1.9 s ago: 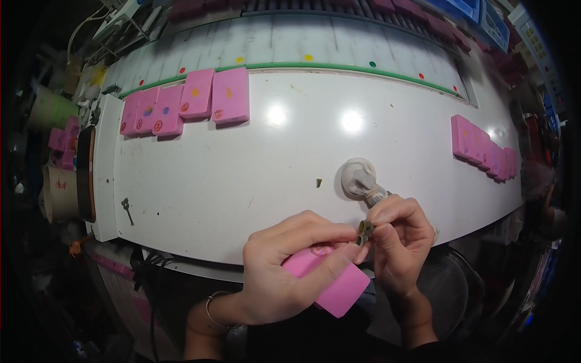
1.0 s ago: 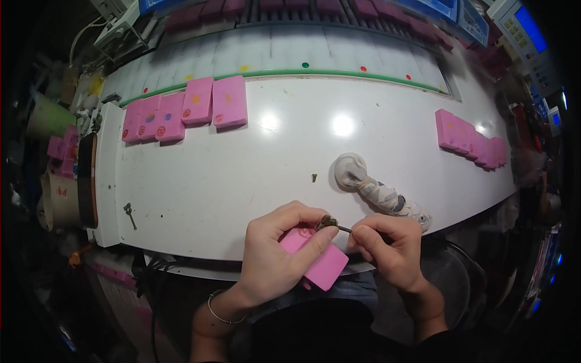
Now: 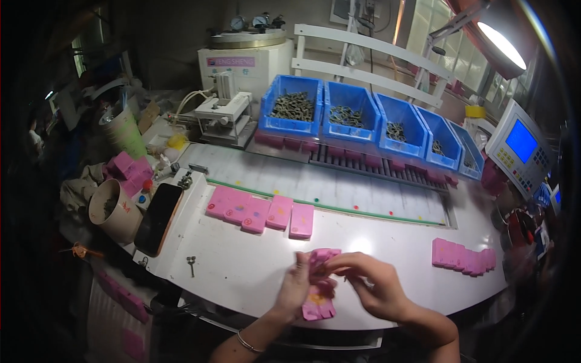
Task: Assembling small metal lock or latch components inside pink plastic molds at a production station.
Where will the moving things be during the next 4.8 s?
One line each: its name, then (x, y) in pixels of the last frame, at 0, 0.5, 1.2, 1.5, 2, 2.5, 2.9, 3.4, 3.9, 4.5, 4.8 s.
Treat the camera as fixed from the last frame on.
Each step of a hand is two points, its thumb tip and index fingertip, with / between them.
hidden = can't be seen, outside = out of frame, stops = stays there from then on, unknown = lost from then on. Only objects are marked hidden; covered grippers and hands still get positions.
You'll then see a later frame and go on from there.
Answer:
pink rubber mold: (320, 283) (345, 283) (356, 274) (366, 268) (374, 266) (333, 258) (271, 177) (219, 144) (219, 148) (219, 148) hidden
pink rubber mold: (301, 221) (301, 221) (301, 221) (301, 221) (301, 221) (301, 221) (301, 221) (301, 221) (329, 237) (351, 256) (376, 250)
white cloth powder pouch: (381, 277) (379, 263) (366, 270) (352, 291) (389, 280) stops
left hand: (299, 250)/(328, 261) (336, 253)/(355, 274) (339, 249)/(359, 265) (353, 257)/(362, 266) (355, 262)/(367, 247) (330, 245)/(340, 242) (254, 167)/(274, 175) (228, 152)/(214, 145) (326, 244)/(331, 215) (349, 266)/(338, 251) (383, 247)/(369, 252)
right hand: (342, 279)/(334, 264) (396, 302)/(387, 274) (385, 308)/(374, 277) (383, 325)/(358, 299) (365, 285)/(369, 265) (332, 270)/(334, 259) (343, 251)/(342, 237) (324, 272)/(318, 267) (337, 267)/(349, 234) (343, 284)/(364, 244) (368, 270)/(393, 234)

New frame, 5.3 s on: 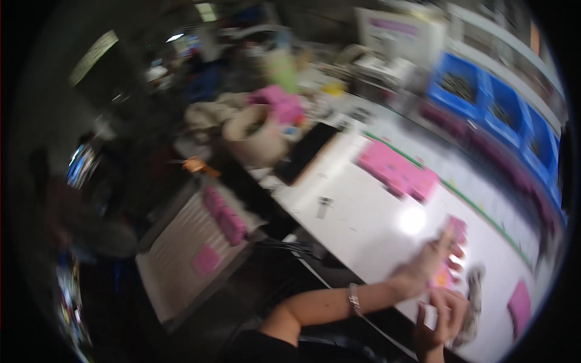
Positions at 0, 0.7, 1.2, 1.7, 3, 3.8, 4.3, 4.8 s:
pink rubber mold: (448, 256) (443, 289) (427, 316) (432, 317) (435, 321) (437, 315) (428, 317) (422, 293)
small olive key-shaped casting: hidden (446, 282) (448, 307) (450, 309) (453, 313) (443, 307) (438, 315) (435, 278)
left hand: (450, 223)/(462, 242) (448, 251)/(447, 291) (432, 311)/(436, 307) (436, 314)/(442, 310) (438, 314)/(443, 315) (441, 312)/(444, 308) (432, 317)/(439, 311) (433, 285)/(435, 279)
right hand: (423, 303)/(436, 292) (460, 276)/(465, 272) (459, 310)/(459, 304) (460, 311)/(458, 305) (463, 313)/(459, 309) (451, 318)/(458, 310) (443, 323)/(443, 336) (444, 290)/(450, 279)

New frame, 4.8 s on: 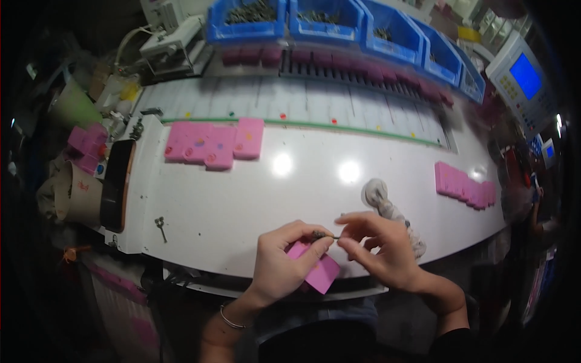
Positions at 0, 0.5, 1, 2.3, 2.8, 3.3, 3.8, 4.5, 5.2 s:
pink rubber mold: (315, 267) (256, 260) (346, 221) (377, 216) (365, 217) (188, 70) (171, 71) (195, 76) hidden
pink rubber mold: (249, 138) (249, 138) (249, 138) (249, 138) (249, 138) (249, 138) (249, 138) (361, 205) (357, 236)
white cloth powder pouch: (386, 209) (386, 209) (378, 200) (370, 215) (385, 225) stops
left hand: (326, 243)/(325, 236) (221, 199)/(265, 190) (322, 182)/(349, 205) (318, 188)/(341, 200) (363, 220)/(355, 189) (197, 83)/(182, 85) (183, 82)/(168, 84) (368, 199)/(366, 213) (352, 193)/(369, 225)
right hand: (343, 243)/(343, 227) (295, 219)/(277, 212) (396, 231)/(385, 198) (385, 255)/(373, 220) (356, 228)/(356, 203) (332, 227)/(329, 218) (322, 229)/(318, 224) (346, 233)/(376, 184) (371, 204)/(370, 193)

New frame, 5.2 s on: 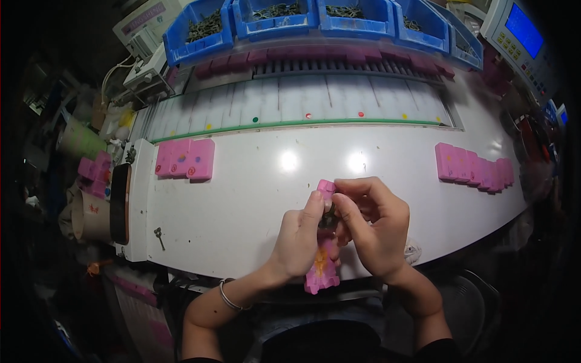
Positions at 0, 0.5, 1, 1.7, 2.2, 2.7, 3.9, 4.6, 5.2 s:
pink rubber mold: (324, 238) (318, 255) (310, 274) (310, 273) (314, 272) (271, 250) (308, 240) (315, 224) (306, 225)
white cloth powder pouch: (411, 250) (411, 250) (411, 250) (411, 250) (411, 250) (411, 250) (323, 219) (321, 240) (372, 235)
small olive key-shaped casting: (329, 218) (327, 223) (345, 235) (328, 247) (333, 249) (229, 144) hidden hidden hidden
right hand: (341, 200)/(339, 188) (335, 204)/(344, 204) (368, 235)/(368, 230) (345, 256)/(351, 243) (359, 244)/(349, 267) (244, 132)/(246, 138) (348, 252)/(328, 231) (373, 278)/(324, 245) (323, 233)/(323, 208)

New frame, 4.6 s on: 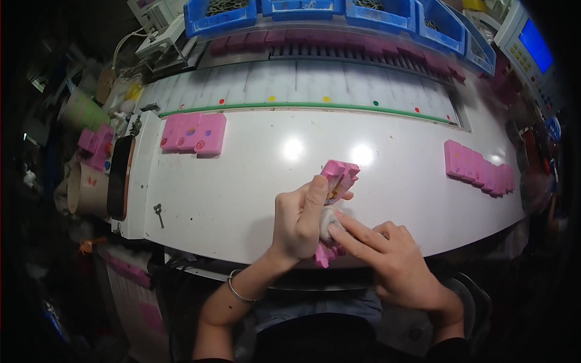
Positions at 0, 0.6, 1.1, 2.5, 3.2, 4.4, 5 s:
pink rubber mold: (333, 204) (330, 202) (271, 160) (163, 79) (163, 79) hidden hidden
pink rubber mold with blue dot: (211, 133) (211, 133) (211, 133) (273, 164) (321, 176) (327, 270) (327, 277)
white cloth powder pouch: (332, 224) (357, 205) stops
small olive key-shaped casting: hidden hidden hidden hidden (315, 154) (360, 226) (360, 235)
left hand: (319, 177)/(341, 188) (330, 214)/(328, 159) (256, 132)/(292, 129) (280, 176)/(269, 143) (295, 137)/(336, 159) (342, 254)/(347, 232) (338, 246)/(343, 251)
right hand: (381, 268)/(337, 228) (339, 215)/(340, 190) (318, 181)/(323, 152) (298, 209)/(300, 156) (318, 237)/(322, 224) (375, 228)/(380, 219) (375, 234)/(378, 226)

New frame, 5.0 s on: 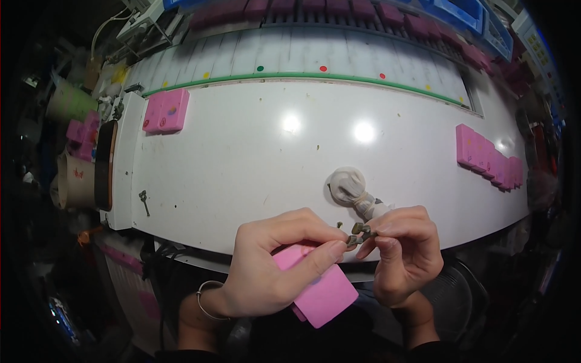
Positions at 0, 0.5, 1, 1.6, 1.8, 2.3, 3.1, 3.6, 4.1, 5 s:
pink rubber mold with blue dot: (317, 286) (322, 288) (326, 290) (321, 292) (320, 293) (320, 291) (324, 287) (326, 274) (318, 267) (253, 223)
small olive key-shaped casting: (360, 235) (365, 234) (370, 241) (370, 247) (370, 249) (368, 245) (365, 244) (357, 243) (347, 240) outside
left hand: (333, 248)/(338, 253) (340, 248)/(347, 250) (342, 249)/(351, 254) (347, 261)/(350, 256) (346, 262)/(352, 258) (342, 255)/(347, 260) (350, 260)/(352, 252) (353, 252)/(356, 242) (339, 249)/(342, 239) (241, 170)/(261, 178)
right hand: (378, 233)/(382, 224) (380, 234)/(383, 224) (383, 242)/(390, 230) (380, 246)/(391, 238) (379, 248)/(391, 241) (377, 247)/(388, 239) (379, 244)/(382, 236) (372, 244)/(381, 238) (361, 247)/(370, 240) outside

